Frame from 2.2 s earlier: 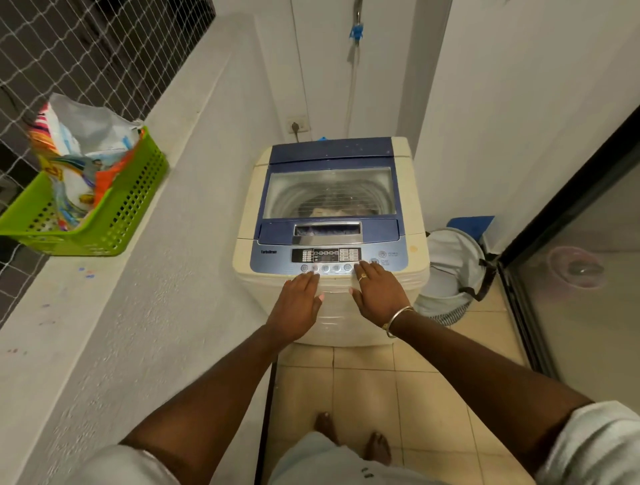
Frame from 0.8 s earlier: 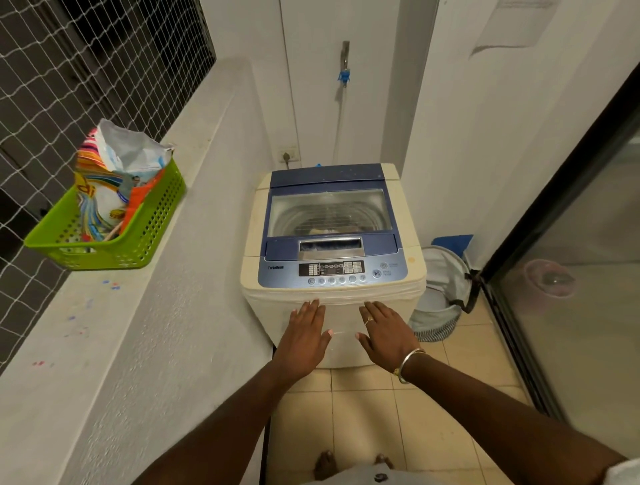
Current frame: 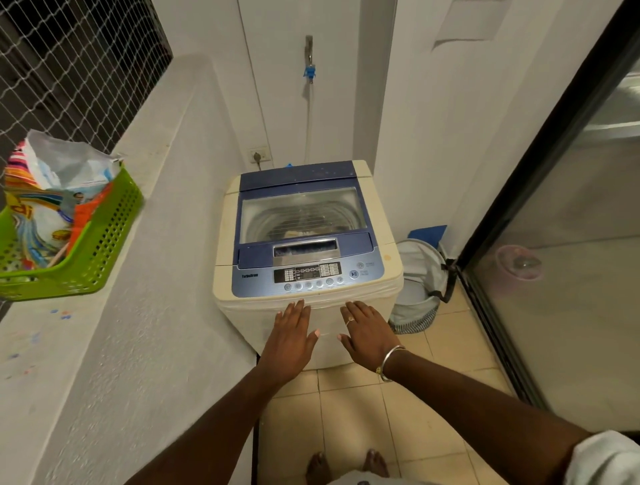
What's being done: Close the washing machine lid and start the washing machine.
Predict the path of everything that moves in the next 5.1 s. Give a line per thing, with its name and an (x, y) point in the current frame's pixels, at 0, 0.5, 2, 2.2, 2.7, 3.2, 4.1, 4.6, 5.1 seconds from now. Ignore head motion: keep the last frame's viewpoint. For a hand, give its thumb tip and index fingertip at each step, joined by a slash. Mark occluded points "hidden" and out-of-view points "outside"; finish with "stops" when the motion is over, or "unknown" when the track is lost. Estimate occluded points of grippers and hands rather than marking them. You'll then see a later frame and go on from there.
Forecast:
left hand: (317, 328)/(307, 302) (317, 298)/(303, 273) (308, 314)/(295, 285) (305, 325)/(291, 295) (307, 338)/(291, 308) (308, 339)/(293, 309) (301, 333)/(287, 304) (290, 335)/(275, 307) (287, 320)/(272, 294)
right hand: (339, 333)/(345, 305) (342, 289)/(351, 262) (340, 317)/(348, 286) (333, 327)/(342, 293) (328, 338)/(338, 303) (328, 340)/(337, 306) (318, 340)/(323, 304) (293, 334)/(297, 293) (290, 326)/(296, 288)

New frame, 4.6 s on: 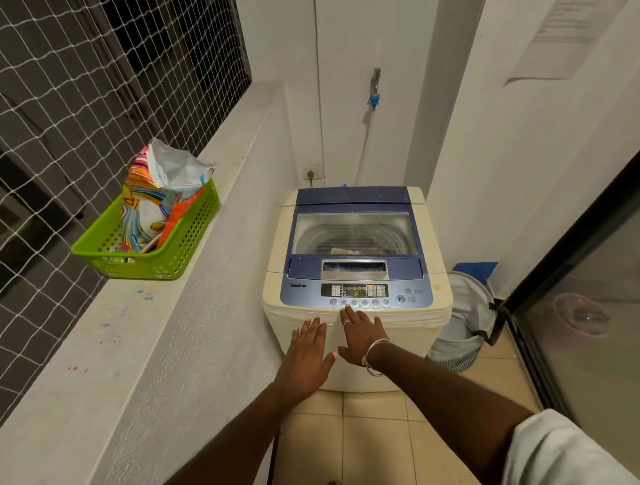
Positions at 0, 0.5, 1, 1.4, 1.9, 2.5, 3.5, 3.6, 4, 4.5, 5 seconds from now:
left hand: (335, 349)/(322, 320) (334, 334)/(321, 306) (331, 327)/(326, 302) (334, 334)/(327, 309) (341, 346)/(331, 318) (345, 351)/(333, 321) (348, 351)/(335, 320) (349, 349)/(335, 320) (348, 350)/(335, 320) (346, 345)/(334, 317) (345, 342)/(335, 314)
right hand: (336, 349)/(343, 309) (334, 341)/(342, 304) (333, 338)/(340, 304) (355, 346)/(357, 313) (369, 353)/(379, 320) (379, 362)/(390, 327) (380, 360)/(391, 324) stops

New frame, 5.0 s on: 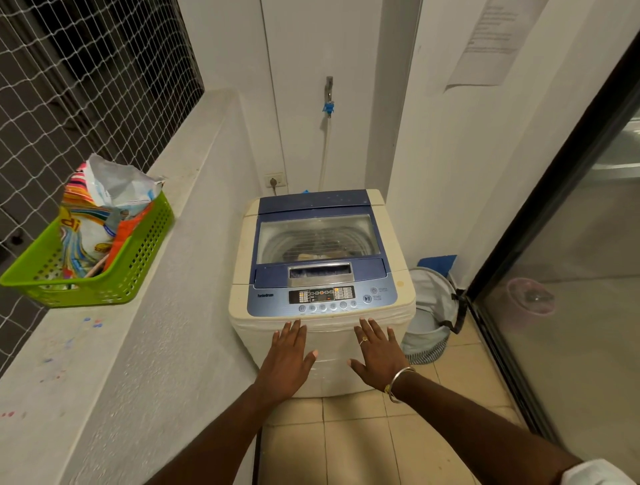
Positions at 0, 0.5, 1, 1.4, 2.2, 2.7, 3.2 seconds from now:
left hand: (315, 348)/(303, 321) (312, 344)/(300, 317) (316, 338)/(305, 312) (315, 334)/(303, 309) (317, 333)/(305, 307) (318, 331)/(305, 309) (310, 333)/(298, 309)
right hand: (349, 357)/(358, 323) (346, 354)/(355, 321) (355, 333)/(364, 302) (356, 330)/(365, 303) (357, 330)/(365, 303) (360, 321)/(363, 304) (354, 339)/(356, 315)

